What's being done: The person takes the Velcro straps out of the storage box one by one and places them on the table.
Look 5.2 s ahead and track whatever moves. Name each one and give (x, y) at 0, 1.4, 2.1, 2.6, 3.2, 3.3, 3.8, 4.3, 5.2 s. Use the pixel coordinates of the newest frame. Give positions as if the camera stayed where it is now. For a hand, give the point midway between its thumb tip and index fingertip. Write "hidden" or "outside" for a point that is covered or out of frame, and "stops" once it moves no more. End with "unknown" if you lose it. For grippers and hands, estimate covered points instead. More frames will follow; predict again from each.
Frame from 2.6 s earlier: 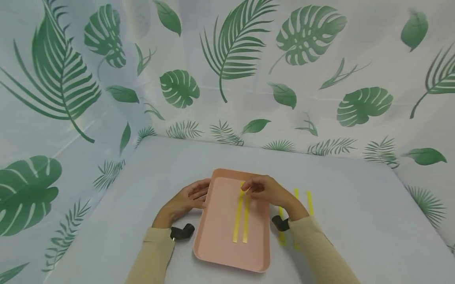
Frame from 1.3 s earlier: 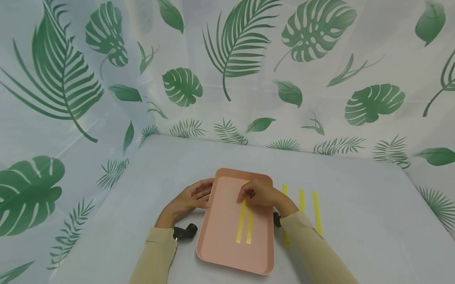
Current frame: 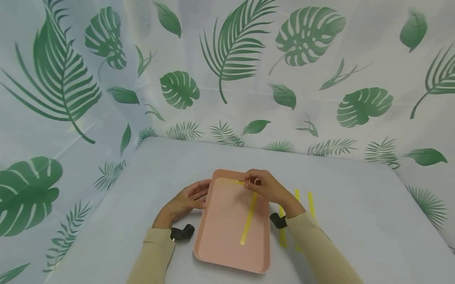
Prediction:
yellow Velcro strap: (240, 182) (276, 186) (300, 194) (315, 201) (332, 209) (334, 211) (344, 217) (351, 226) (358, 228)
right hand: (251, 185) (279, 186) (299, 193) (311, 199) (323, 204) (325, 206) (332, 213) (336, 221) (339, 225)

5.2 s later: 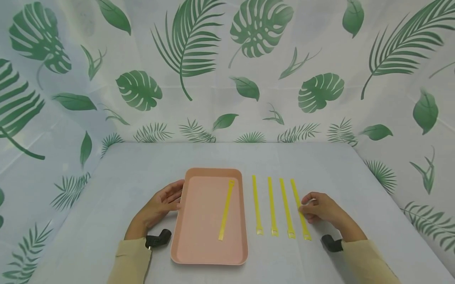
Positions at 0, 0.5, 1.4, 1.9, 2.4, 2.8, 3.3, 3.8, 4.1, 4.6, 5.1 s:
yellow Velcro strap: (301, 209) (280, 198) stops
yellow Velcro strap: (227, 209) (227, 209) (227, 209) (227, 209) (227, 209) (227, 209) (227, 209) (227, 209) (226, 210) (221, 209) (213, 189)
right hand: (308, 206) (306, 196) (278, 188) (265, 187) (253, 186) (243, 188) (232, 191) (230, 193) (232, 193) (231, 193) (225, 184)

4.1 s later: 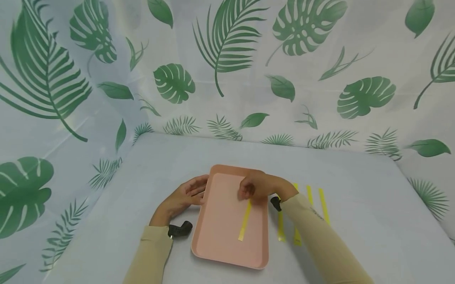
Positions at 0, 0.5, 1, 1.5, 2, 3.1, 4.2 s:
yellow Velcro strap: (247, 211) (242, 209) (236, 188) (241, 173) (253, 171) (282, 182) (309, 197)
right hand: (256, 195) (255, 195) (251, 186) (252, 176) (261, 175) (290, 182) (318, 193)

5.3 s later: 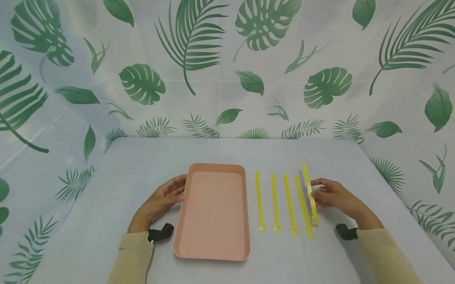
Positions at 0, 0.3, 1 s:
yellow Velcro strap: (311, 194) (313, 199) (314, 204)

